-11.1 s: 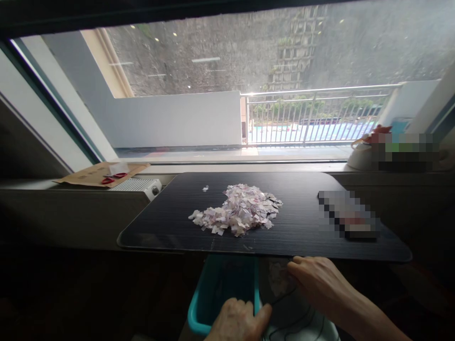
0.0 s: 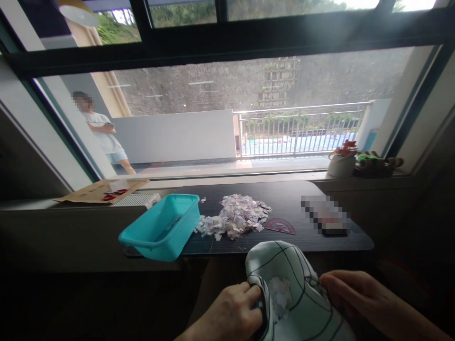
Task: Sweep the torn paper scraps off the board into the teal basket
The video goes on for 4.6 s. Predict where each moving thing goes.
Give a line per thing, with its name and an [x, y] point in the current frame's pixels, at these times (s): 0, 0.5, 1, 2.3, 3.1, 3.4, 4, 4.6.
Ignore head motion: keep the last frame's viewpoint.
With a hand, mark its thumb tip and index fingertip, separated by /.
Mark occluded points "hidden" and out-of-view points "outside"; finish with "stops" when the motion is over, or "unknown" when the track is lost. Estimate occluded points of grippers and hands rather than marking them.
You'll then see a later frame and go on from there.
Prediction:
pale green grid-patterned cloth: [293, 292] [295, 293] [296, 291] [287, 279] [290, 290] [287, 287] [301, 297] [297, 302]
left hand: [257, 322]/[252, 328] [267, 336]/[268, 325] [250, 316]/[257, 316] [271, 330]/[266, 330] [271, 329]/[268, 334] [268, 332]/[264, 337] outside outside
right hand: [320, 278]/[323, 297] [309, 282]/[303, 288] [316, 277]/[311, 286] [305, 308]/[296, 311] unknown

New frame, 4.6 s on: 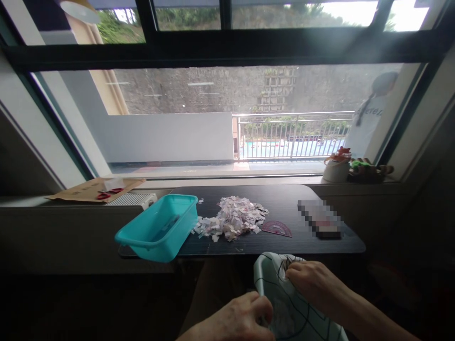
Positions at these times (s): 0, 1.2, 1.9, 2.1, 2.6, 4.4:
pale green grid-patterned cloth: [293, 303] [283, 297] [282, 309] [285, 309] [287, 310] [286, 315]
left hand: outside outside [254, 287]/[259, 264] [260, 275]/[259, 279] [274, 263]/[272, 274] outside/[273, 324]
right hand: [297, 274]/[295, 290] [287, 303]/[287, 318] [306, 278]/[297, 278] [306, 278]/[300, 281] [307, 277]/[299, 280] [303, 280]/[287, 282]

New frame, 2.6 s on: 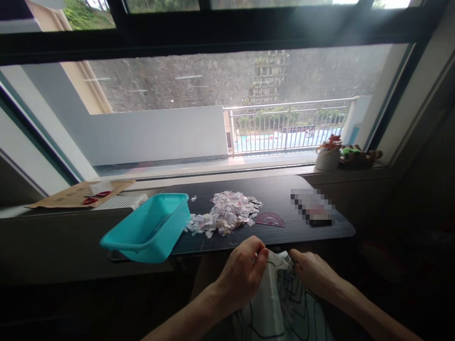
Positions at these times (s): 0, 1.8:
left hand: [266, 255]/[265, 267] [252, 335]/[268, 313]
right hand: [301, 265]/[294, 268] [297, 268]/[281, 271]

